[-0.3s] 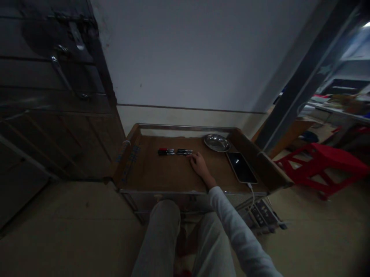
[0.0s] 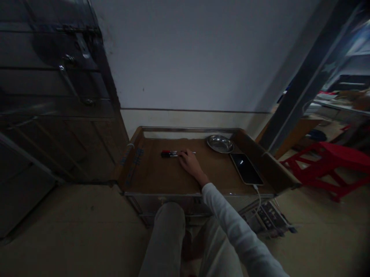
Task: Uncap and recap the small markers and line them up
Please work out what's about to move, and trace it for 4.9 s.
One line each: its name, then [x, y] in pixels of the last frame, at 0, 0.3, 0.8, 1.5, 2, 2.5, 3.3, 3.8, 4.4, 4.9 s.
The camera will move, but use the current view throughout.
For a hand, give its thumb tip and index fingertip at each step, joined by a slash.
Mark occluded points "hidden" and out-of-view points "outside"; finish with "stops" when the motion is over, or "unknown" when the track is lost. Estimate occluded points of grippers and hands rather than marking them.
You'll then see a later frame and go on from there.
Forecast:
small black-capped marker: [169, 156] [169, 156] [173, 157] [184, 155] [188, 157] stops
small black-capped marker: [169, 154] [169, 154] [169, 154] [169, 154] [169, 154] [169, 154] [171, 154] [181, 154] [186, 155] [186, 161]
right hand: [181, 158]/[178, 155] [174, 158]/[175, 154] [179, 159]/[178, 157] [190, 155]/[186, 154] [197, 154]/[197, 153] [188, 164]/[186, 161] [189, 163]/[184, 162] [193, 154]/[190, 152] [191, 157]/[188, 156] [192, 159]/[189, 155]

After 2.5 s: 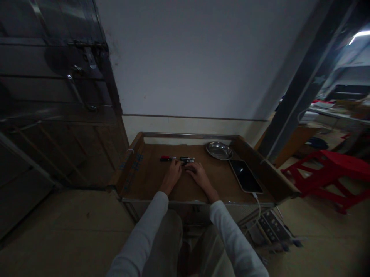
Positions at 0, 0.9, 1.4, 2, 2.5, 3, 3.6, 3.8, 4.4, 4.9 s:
small red-capped marker: [168, 158] [168, 158] [168, 158] [168, 158] [168, 158] [168, 158] [168, 158] [171, 157] [183, 158] [190, 165]
small black-capped marker: [168, 160] [170, 160] [180, 160] [185, 162] [185, 167] [187, 166] stops
left hand: [181, 166]/[184, 164] [170, 162]/[171, 158] [178, 163]/[179, 160] [179, 162]/[178, 157] [184, 171]/[184, 170] [183, 169]/[186, 168] [182, 166]/[184, 166] [173, 163]/[175, 157] [177, 160]/[179, 158] [186, 166]/[189, 160]
right hand: [187, 170]/[185, 167] [189, 170]/[184, 168] [193, 161]/[190, 158] [191, 164]/[187, 162] [191, 166]/[188, 161] [191, 171]/[190, 170] [192, 166]/[190, 165] [195, 164]/[192, 164] [195, 159]/[192, 156] [191, 165]/[188, 166]

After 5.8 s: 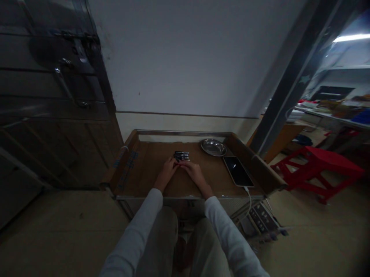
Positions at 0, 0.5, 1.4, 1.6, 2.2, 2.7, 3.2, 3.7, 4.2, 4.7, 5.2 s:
left hand: [178, 165]/[178, 165] [180, 167]/[181, 167] [170, 161]/[170, 154] [170, 160]/[170, 154] [169, 162]/[171, 157] [177, 167]/[179, 167] [177, 165]/[177, 165] [178, 160]/[179, 159] [178, 161]/[180, 161] [183, 167]/[182, 164] [179, 161]/[179, 159]
right hand: [182, 166]/[179, 164] [186, 166]/[186, 166] [194, 162]/[192, 155] [194, 161]/[192, 155] [194, 161]/[193, 155] [188, 165]/[186, 164] [188, 162]/[188, 161] [186, 159]/[185, 159] [183, 161]/[181, 159] [191, 158]/[190, 157] [191, 159]/[189, 158]

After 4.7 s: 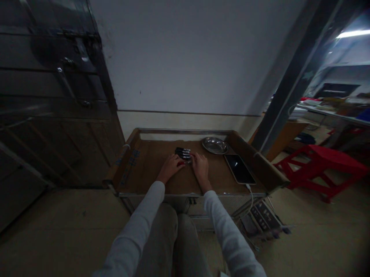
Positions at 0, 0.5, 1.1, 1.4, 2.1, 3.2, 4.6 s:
small red-capped marker: [184, 162] [183, 157] [177, 154] [167, 155] stops
small black-capped marker: [184, 157] [184, 157] [184, 157] [184, 157] [182, 156] [183, 156] [166, 156]
left hand: [184, 165]/[184, 162] [181, 159]/[181, 157] [176, 155]/[177, 153] [165, 156]/[168, 155] [179, 159]/[181, 159] [180, 159]/[184, 156] [166, 158]/[168, 156]
right hand: [193, 156]/[191, 155] [192, 157]/[190, 156] [186, 161]/[186, 148] [189, 160]/[186, 158] [186, 159]/[186, 159] [185, 159]/[183, 158] [185, 159]/[181, 154]

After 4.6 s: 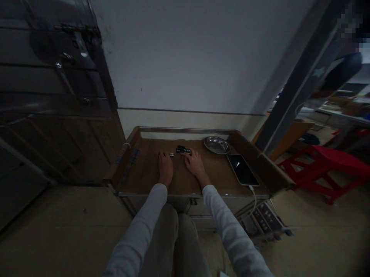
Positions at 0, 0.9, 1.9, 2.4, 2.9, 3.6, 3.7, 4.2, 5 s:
small black-capped marker: [184, 149] [184, 149] [184, 149] [184, 149] [184, 149] [184, 150] [184, 150] [185, 152] [186, 161]
small black-capped marker: [184, 152] [184, 154] [185, 159] [177, 155] [167, 157] stops
left hand: [167, 157]/[169, 155] [180, 155]/[181, 156] [186, 161]/[187, 159] [179, 157]/[179, 154] [169, 159]/[170, 155] [181, 155]/[181, 155] [181, 156]/[182, 155] [183, 156]/[186, 154] [187, 162]/[188, 159]
right hand: [187, 159]/[182, 153] [190, 157]/[190, 156] [194, 156]/[192, 156] [187, 160]/[188, 147] [185, 156]/[182, 151] [190, 156]/[189, 154] [190, 156]/[189, 155] [190, 156]/[186, 154] [194, 157]/[190, 156]

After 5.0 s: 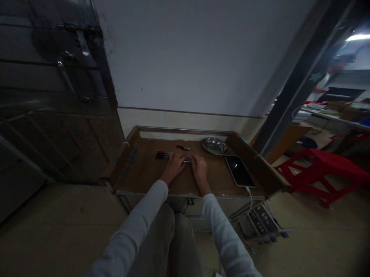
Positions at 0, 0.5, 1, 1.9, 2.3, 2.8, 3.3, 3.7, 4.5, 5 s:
small black-capped marker: [183, 147] [183, 147] [183, 147] [183, 147] [183, 147] [183, 147] [185, 148] [183, 157] [172, 155] [164, 160]
small black-capped marker: [184, 161] [178, 157] [165, 158] stops
left hand: [185, 162]/[186, 159] [180, 159]/[180, 156] [166, 160]/[166, 158] [178, 155]/[179, 155] [178, 156]/[180, 155] [180, 154]/[183, 152] [187, 151]/[190, 147] [184, 160]/[185, 157] [175, 157]/[175, 154] [169, 162]/[170, 160]
right hand: [192, 157]/[189, 156] [186, 160]/[184, 150] [184, 153]/[181, 147] [186, 154]/[185, 154] [186, 155]/[183, 155] [186, 155]/[183, 153] [192, 153]/[188, 150] [192, 156]/[189, 153] [184, 164]/[182, 149] [190, 165]/[188, 158]

